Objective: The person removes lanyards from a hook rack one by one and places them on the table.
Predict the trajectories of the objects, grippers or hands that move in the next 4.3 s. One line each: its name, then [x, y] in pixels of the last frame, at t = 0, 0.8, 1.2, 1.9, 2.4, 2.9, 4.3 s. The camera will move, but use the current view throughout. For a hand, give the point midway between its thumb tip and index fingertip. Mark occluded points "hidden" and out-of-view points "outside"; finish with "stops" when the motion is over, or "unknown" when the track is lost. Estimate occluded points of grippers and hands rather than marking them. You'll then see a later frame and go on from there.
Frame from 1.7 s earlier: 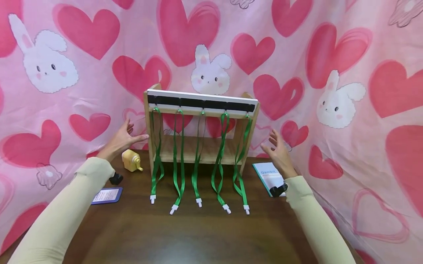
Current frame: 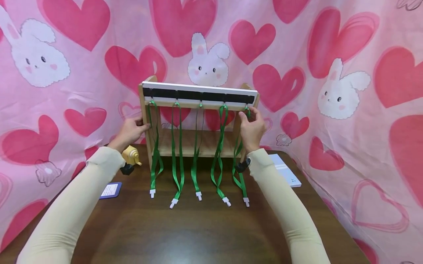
green lanyard with white clip: [236, 155] [237, 162] [240, 156] [240, 156] [241, 156] [241, 156] [254, 160]
right hand: [245, 108] [246, 106] [246, 110] [247, 110] [246, 110] [247, 110] [269, 115]

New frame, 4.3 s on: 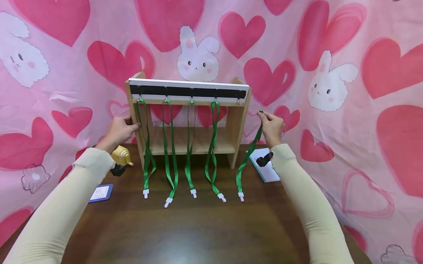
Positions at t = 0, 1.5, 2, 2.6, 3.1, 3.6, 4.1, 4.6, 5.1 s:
green lanyard with white clip: [247, 155] [254, 166] [252, 174] [246, 187] [242, 184] [242, 184] [240, 185] [239, 185] [246, 186]
right hand: [261, 110] [263, 136] [257, 155] [239, 168] [237, 164] [238, 166] [237, 167] [237, 167] [243, 164]

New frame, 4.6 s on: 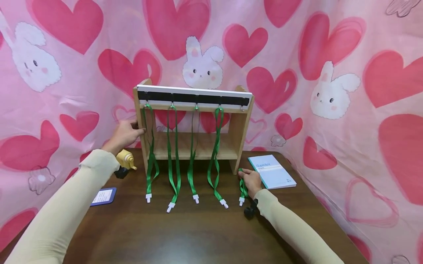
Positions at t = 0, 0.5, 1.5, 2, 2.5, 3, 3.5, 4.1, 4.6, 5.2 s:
green lanyard with white clip: [215, 154] [215, 154] [215, 154] [215, 155] [215, 157] [221, 158] [222, 155] [222, 155] [222, 154] [226, 152]
right hand: [239, 172] [245, 170] [224, 113] [218, 110] [215, 110] [221, 110] [220, 111] [219, 110] [221, 110] [231, 105]

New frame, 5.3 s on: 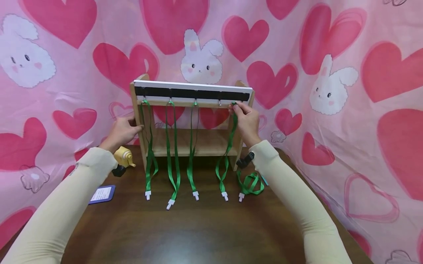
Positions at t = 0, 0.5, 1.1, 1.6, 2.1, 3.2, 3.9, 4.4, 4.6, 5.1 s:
green lanyard with white clip: [228, 150] [232, 167] [226, 186] [221, 185] [223, 188] [217, 193] stops
right hand: [232, 103] [231, 131] [208, 163] [222, 160] [225, 166] [221, 126] [191, 107] stops

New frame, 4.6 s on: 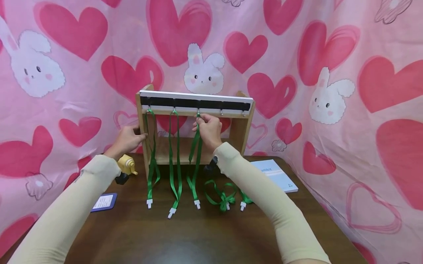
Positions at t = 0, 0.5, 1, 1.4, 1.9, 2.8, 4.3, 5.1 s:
green lanyard with white clip: [198, 159] [199, 158] [200, 158] [199, 159] [205, 164] [195, 188] [196, 191] [196, 192]
right hand: [194, 116] [195, 117] [196, 118] [197, 117] [206, 127] [186, 172] [193, 171] [194, 173]

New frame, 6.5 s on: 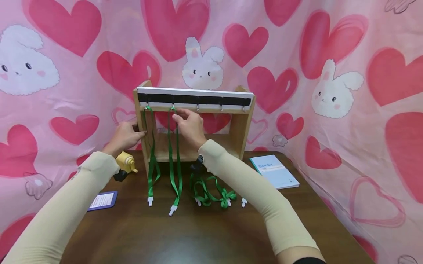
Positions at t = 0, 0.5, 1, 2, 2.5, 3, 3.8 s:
green lanyard with white clip: [174, 160] [174, 161] [181, 160] [179, 159] [184, 163] [183, 181] [175, 193]
right hand: [172, 112] [162, 112] [166, 115] [159, 113] [170, 121] [163, 154] [156, 171]

